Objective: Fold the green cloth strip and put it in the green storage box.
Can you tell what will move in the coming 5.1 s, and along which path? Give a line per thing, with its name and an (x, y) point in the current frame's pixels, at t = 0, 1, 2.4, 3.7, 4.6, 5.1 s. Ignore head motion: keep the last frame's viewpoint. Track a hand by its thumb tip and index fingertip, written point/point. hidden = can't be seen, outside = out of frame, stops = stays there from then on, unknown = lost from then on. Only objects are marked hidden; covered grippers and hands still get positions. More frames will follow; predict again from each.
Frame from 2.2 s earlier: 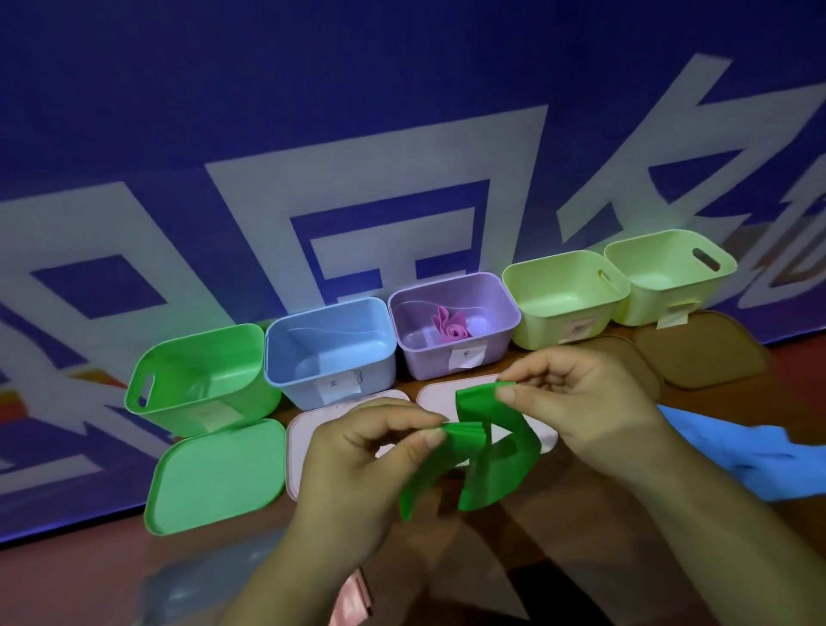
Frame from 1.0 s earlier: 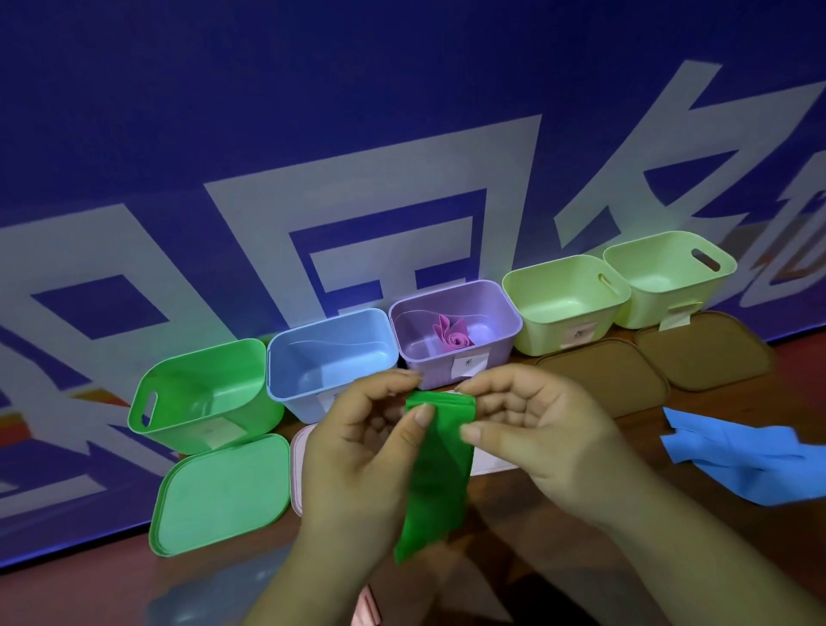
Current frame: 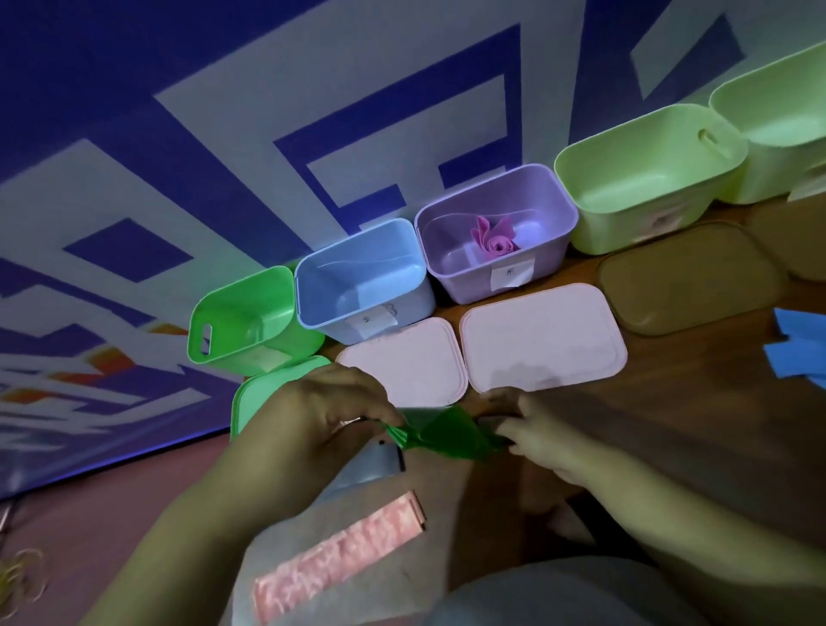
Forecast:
green cloth strip: (448, 434) (374, 432) (364, 387) (367, 383) (371, 386) (374, 379)
left hand: (384, 420)/(405, 423) (276, 420)/(285, 403) (281, 388)/(282, 377) (282, 386)/(285, 375) (288, 389)/(292, 377) (289, 391)/(293, 379)
right hand: (481, 424)/(478, 401) (459, 421)/(446, 396) (500, 380)/(495, 359) (496, 364)/(487, 352) (496, 385)/(492, 366) (510, 350)/(491, 349)

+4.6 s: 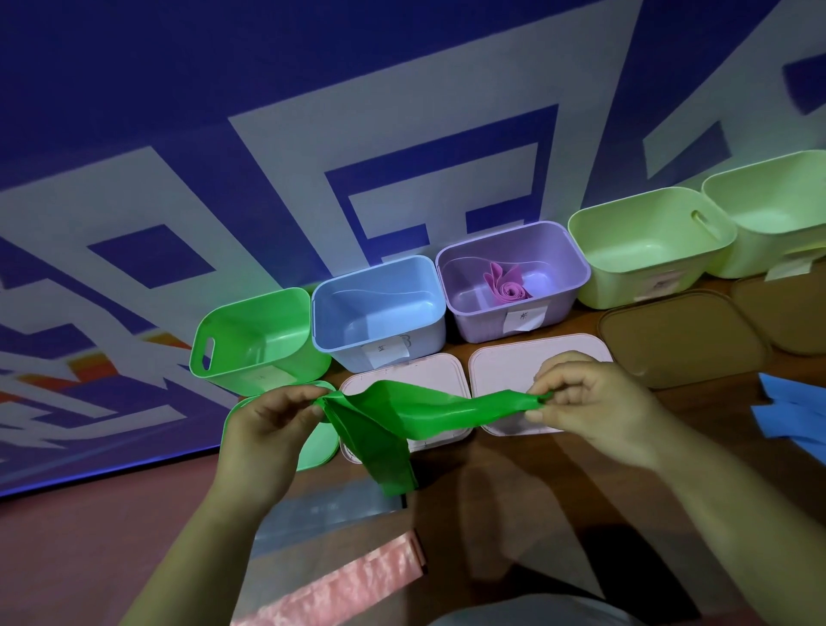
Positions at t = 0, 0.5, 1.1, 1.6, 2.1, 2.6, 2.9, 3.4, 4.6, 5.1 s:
green cloth strip: (407, 412) (410, 405) (410, 401) (419, 402) (419, 405) (421, 410) (426, 412) (443, 410) (524, 397) (503, 385)
left hand: (320, 408)/(326, 396) (320, 410)/(327, 398) (322, 412)/(331, 396) (322, 412)/(329, 398) (323, 416)/(331, 403) (322, 418)/(330, 400) (327, 415)/(334, 395) (337, 410)/(344, 389) (421, 394)/(432, 373) (398, 397)/(405, 376)
right hand: (528, 420)/(528, 401) (542, 387)/(526, 384) (564, 359)/(567, 339) (544, 376)/(548, 355) (553, 374)/(553, 355) (563, 382)/(545, 356) (584, 384)/(561, 362) (604, 430)/(569, 385) (645, 395)/(637, 390) (661, 369)/(633, 343)

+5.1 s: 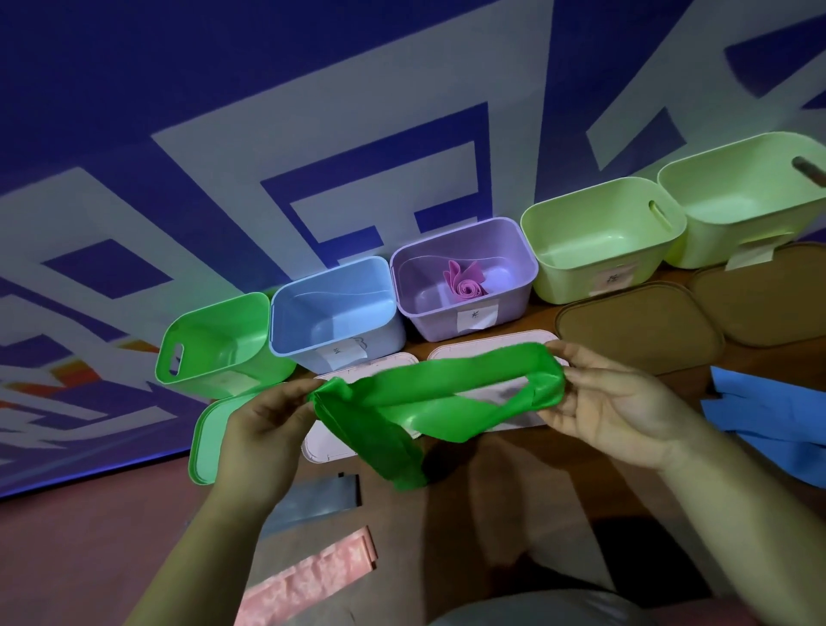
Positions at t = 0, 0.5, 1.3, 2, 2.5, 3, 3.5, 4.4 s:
green cloth strip: (413, 392) (376, 400) (302, 453) (257, 492) (249, 491) (371, 483) (451, 437) (508, 414)
left hand: (316, 406)/(324, 385) (286, 400)/(295, 381) (281, 416)/(267, 400) (252, 437)/(213, 431) (245, 401)/(239, 389) (384, 471)/(408, 437) (393, 420)/(401, 403) (412, 415)/(414, 389)
right hand: (559, 375)/(543, 347) (508, 415)/(499, 406) (312, 449)/(317, 395) (267, 432)/(244, 407) (288, 433)/(235, 403) (317, 512)/(347, 414) (510, 452)/(508, 376) (623, 374)/(603, 319)

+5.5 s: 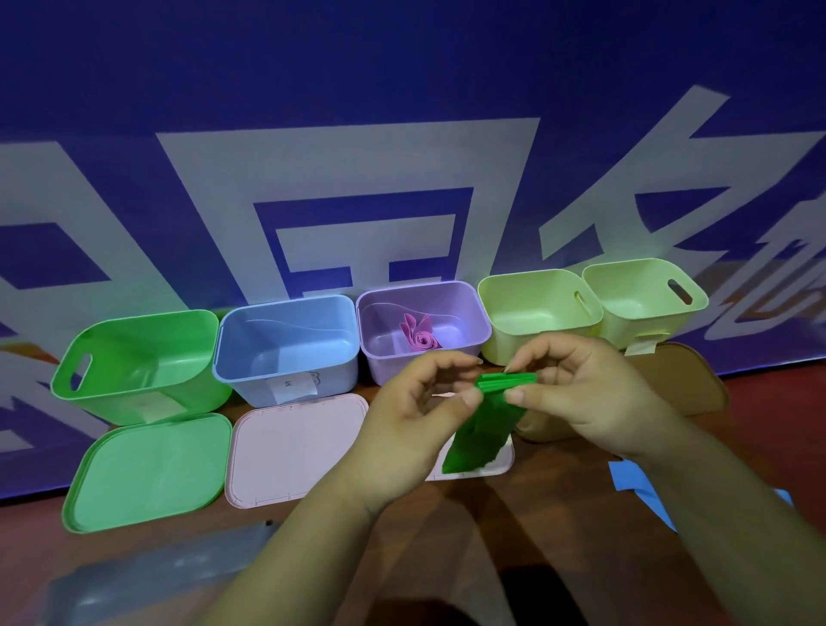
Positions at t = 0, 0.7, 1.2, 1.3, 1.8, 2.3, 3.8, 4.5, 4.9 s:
green cloth strip: (485, 423) (483, 437) (524, 447) (529, 450) (571, 423) (626, 428) (677, 421) (667, 416) (665, 427)
left hand: (474, 392)/(478, 364) (480, 375)/(484, 342) (505, 386)/(526, 361) (512, 383)/(525, 360) (543, 367)/(546, 346) (583, 353)/(588, 335) (633, 354)/(638, 342) (645, 374)/(665, 346) (637, 381)/(652, 349)
right hand: (508, 399)/(510, 374) (502, 356)/(512, 343) (531, 366)/(543, 355) (541, 362)/(551, 356) (584, 391)/(591, 356) (618, 365)/(632, 339) (663, 360)/(681, 335) (657, 348)/(658, 333) (650, 359)/(658, 352)

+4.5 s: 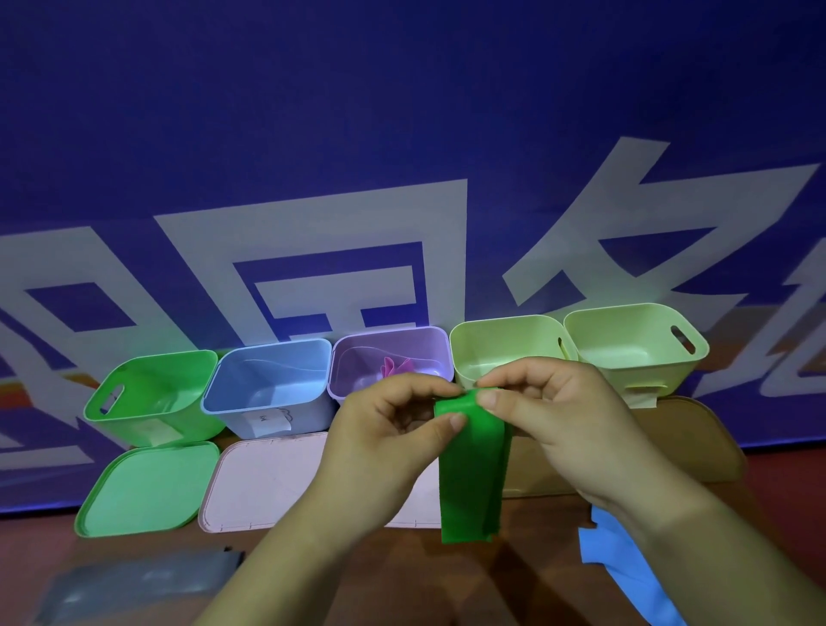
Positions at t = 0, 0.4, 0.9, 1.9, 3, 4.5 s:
green cloth strip: (471, 465) (473, 477) (456, 478) (295, 493) (110, 483) (10, 512)
left hand: (461, 422)/(465, 394) (457, 428)/(460, 397) (434, 421)/(443, 395) (291, 440)/(289, 402) (123, 440)/(132, 415) (48, 464)/(59, 439)
right hand: (479, 396)/(475, 382) (475, 407)/(474, 401) (458, 432)/(457, 400) (318, 415)/(314, 405) (136, 458)/(121, 428) (25, 482)/(23, 445)

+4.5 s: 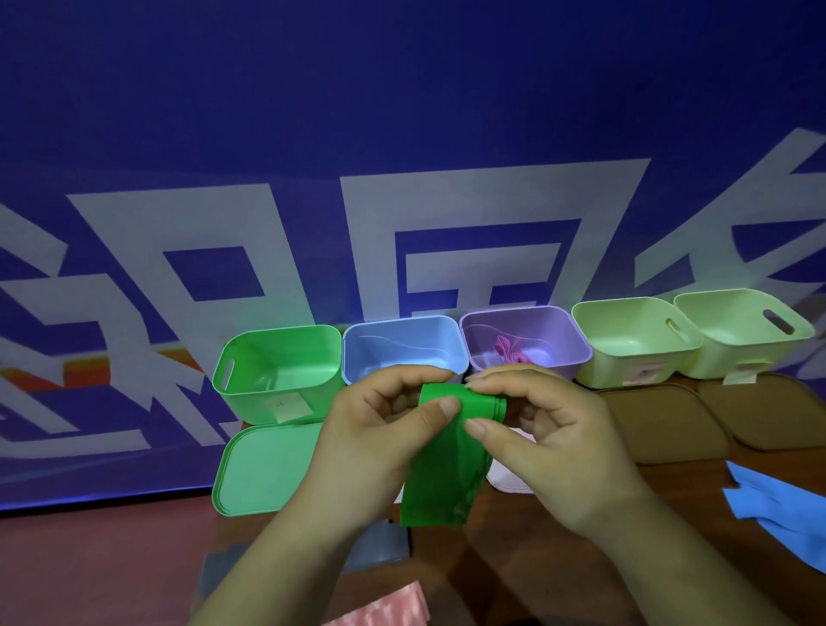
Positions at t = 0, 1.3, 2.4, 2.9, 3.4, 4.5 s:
green cloth strip: (448, 452) (441, 441) (437, 427) (460, 430) (522, 438) (728, 382)
left hand: (450, 407)/(454, 383) (440, 410)/(445, 379) (436, 400)/(433, 343) (463, 407)/(461, 342) (520, 400)/(514, 374) (732, 369)/(712, 308)
right hand: (469, 420)/(472, 382) (469, 390)/(459, 379) (465, 403)/(460, 371) (489, 388)/(476, 378) (552, 405)/(546, 372) (736, 349)/(726, 334)

